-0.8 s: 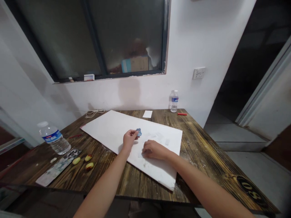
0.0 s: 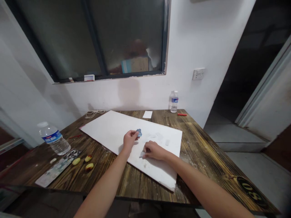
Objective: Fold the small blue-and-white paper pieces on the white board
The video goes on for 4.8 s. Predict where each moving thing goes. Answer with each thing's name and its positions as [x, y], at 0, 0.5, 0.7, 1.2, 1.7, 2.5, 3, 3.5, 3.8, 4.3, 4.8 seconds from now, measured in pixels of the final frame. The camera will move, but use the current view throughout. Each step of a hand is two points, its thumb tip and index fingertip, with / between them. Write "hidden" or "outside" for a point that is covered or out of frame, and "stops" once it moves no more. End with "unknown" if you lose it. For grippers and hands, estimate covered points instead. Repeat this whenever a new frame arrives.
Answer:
bunch of small blue-and-white paper pieces: [139, 133] [139, 134] [140, 134] [145, 137] [147, 140] [140, 134] [142, 135] [145, 138] [147, 139] [137, 133] [139, 133]
left hand: [139, 132]/[137, 133] [139, 132]/[137, 133] [140, 133]/[138, 134] [145, 135]/[142, 136] [148, 139]/[145, 140] [141, 134]/[138, 134] [143, 134]/[140, 135] [145, 136]/[143, 137] [147, 138]/[145, 139] [138, 131]/[136, 133] [138, 132]/[136, 133]
right hand: [143, 159]/[145, 153] [144, 153]/[143, 151] [144, 147]/[144, 147] [148, 139]/[146, 138] [149, 139]/[150, 135] [146, 155]/[146, 150] [146, 145]/[146, 146] [148, 139]/[147, 140] [150, 139]/[147, 140] [150, 145]/[145, 139] [148, 147]/[148, 148]

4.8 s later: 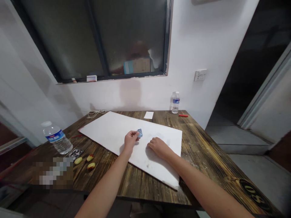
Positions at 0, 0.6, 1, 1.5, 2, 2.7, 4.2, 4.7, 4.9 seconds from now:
bunch of small blue-and-white paper pieces: [140, 133] [146, 137] [148, 140] [142, 135] [143, 136] [145, 137] stops
left hand: [140, 132]/[138, 133] [147, 137]/[143, 137] [149, 140]/[146, 140] [143, 134]/[140, 135] [144, 135]/[141, 135] [146, 137]/[143, 137] stops
right hand: [150, 147]/[150, 149] [152, 139]/[151, 141] [151, 139]/[153, 142] [160, 137]/[157, 134] [156, 141]/[155, 142] [152, 140]/[151, 140] [162, 156]/[159, 151] stops

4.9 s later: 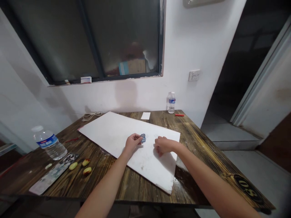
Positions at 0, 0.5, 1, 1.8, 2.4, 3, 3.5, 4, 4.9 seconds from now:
bunch of small blue-and-white paper pieces: [143, 138] [143, 138] [143, 138] [143, 138] [144, 138] [148, 141] [149, 144] [142, 136] [142, 137]
left hand: [144, 137]/[141, 138] [144, 138]/[141, 138] [144, 137]/[141, 138] [144, 137]/[141, 138] [144, 137]/[141, 138] [148, 141]/[145, 141] [150, 144]/[146, 143] [144, 136]/[140, 137] [144, 136]/[140, 137]

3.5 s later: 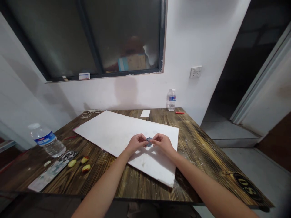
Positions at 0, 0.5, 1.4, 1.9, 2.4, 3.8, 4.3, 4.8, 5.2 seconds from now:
bunch of small blue-and-white paper pieces: [149, 142] [142, 134] [142, 135] [142, 135] [143, 135] [148, 140] [145, 138] [140, 134] [141, 134]
left hand: [150, 142]/[146, 141] [143, 134]/[139, 135] [143, 134]/[140, 135] [143, 135]/[140, 135] [144, 135]/[140, 135] [148, 140]/[145, 140] [146, 137]/[143, 137] [141, 133]/[138, 133] [142, 134]/[139, 134]
right hand: [150, 139]/[153, 141] [164, 139]/[165, 136] [164, 143]/[165, 141] [164, 143]/[166, 139] [164, 143]/[165, 141] [153, 141]/[148, 138] [153, 140]/[149, 132] [158, 141]/[158, 138] [159, 139]/[159, 141]

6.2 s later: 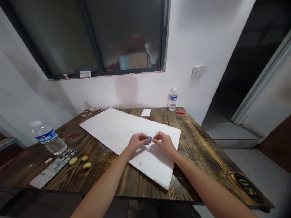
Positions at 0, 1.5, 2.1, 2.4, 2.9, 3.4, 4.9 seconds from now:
bunch of small blue-and-white paper pieces: [149, 140] [140, 132] [142, 133] [141, 132] [140, 132] [141, 132] [161, 130]
left hand: [150, 140]/[148, 139] [141, 132]/[139, 132] [143, 132]/[140, 132] [142, 132]/[140, 131] [140, 131]/[139, 131] [142, 132]/[139, 132] [148, 143]/[149, 137]
right hand: [152, 139]/[155, 140] [160, 140]/[157, 139] [159, 141]/[159, 144] [160, 141]/[160, 143] [159, 141]/[155, 138] [161, 140]/[157, 137] [161, 130]/[161, 132]

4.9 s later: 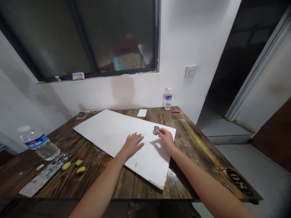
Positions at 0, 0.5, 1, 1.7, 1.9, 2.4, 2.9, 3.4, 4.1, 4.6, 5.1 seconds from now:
bunch of small blue-and-white paper pieces: [156, 130] [156, 131] [154, 132] [154, 133] [152, 135] [146, 140] [148, 138] [151, 136] [150, 137] [151, 137] [147, 140]
left hand: [143, 144]/[144, 138] [143, 144]/[144, 143] [142, 144]/[144, 146] [143, 144]/[145, 141] [141, 142]/[144, 141] [145, 139]/[142, 136] [143, 138]/[142, 136] [131, 139]/[133, 137] [128, 141]/[131, 145] [128, 139]/[132, 136] [146, 140]/[143, 142]
right hand: [156, 130]/[156, 132] [156, 131]/[157, 133] [154, 132]/[156, 134] [153, 133]/[155, 136] [152, 135]/[154, 137] [147, 140]/[149, 142] [148, 139]/[151, 141] [150, 136]/[153, 138] [150, 137]/[154, 139] [149, 137]/[153, 139] [147, 141]/[150, 142]

